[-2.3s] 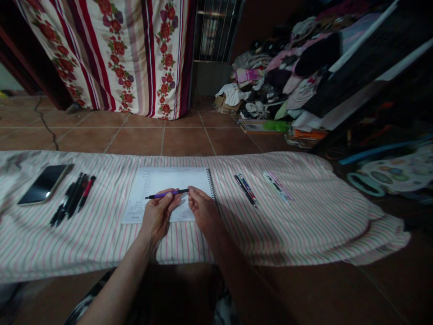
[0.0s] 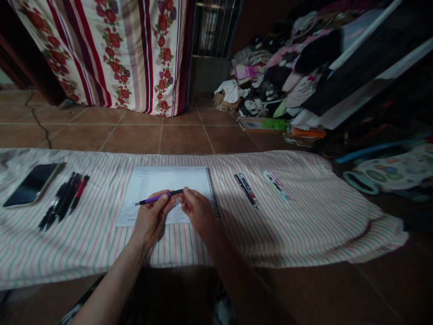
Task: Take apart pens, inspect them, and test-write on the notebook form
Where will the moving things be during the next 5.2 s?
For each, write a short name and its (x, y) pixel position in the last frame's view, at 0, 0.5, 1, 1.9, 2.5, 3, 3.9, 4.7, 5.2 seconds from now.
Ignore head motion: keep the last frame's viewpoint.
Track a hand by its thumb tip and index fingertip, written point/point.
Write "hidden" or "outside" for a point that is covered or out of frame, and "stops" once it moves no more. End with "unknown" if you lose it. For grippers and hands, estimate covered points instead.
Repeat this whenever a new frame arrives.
small metal pen tip: (184, 190) (185, 190) (185, 190) (185, 190) (188, 190) (192, 190) (210, 194) (206, 196) (203, 195)
right hand: (184, 187)/(183, 193) (186, 187)/(185, 191) (186, 189)/(185, 188) (188, 187)/(186, 189) (192, 187)/(190, 186) (195, 186)/(194, 188) (214, 193)/(212, 197) (207, 195)/(210, 197) (203, 197)/(206, 194)

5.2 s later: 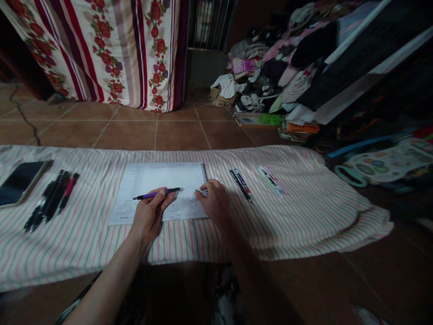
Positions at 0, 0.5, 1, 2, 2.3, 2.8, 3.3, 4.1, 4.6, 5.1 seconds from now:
purple pen barrel: (151, 195) (151, 195) (150, 195) (149, 194) (148, 194) (150, 195) (162, 198) (163, 202) stops
left hand: (165, 191)/(165, 190) (165, 192)/(165, 191) (164, 192)/(164, 190) (163, 194)/(163, 191) (162, 192)/(161, 190) (167, 192)/(163, 187) (164, 195)/(171, 191) (170, 204)/(171, 201) (167, 201)/(170, 209) (168, 202)/(170, 205)
right hand: (198, 192)/(201, 190) (200, 191)/(201, 189) (204, 187)/(202, 185) (184, 190)/(180, 188) (186, 187)/(182, 184) (171, 189)/(169, 199) unknown

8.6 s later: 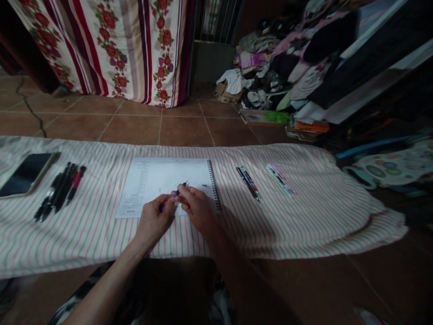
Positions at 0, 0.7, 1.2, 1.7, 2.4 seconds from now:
right hand: (179, 186)/(177, 193) (179, 187)/(180, 196) (180, 189)/(179, 188) (181, 187)/(180, 191) (185, 185)/(183, 185)

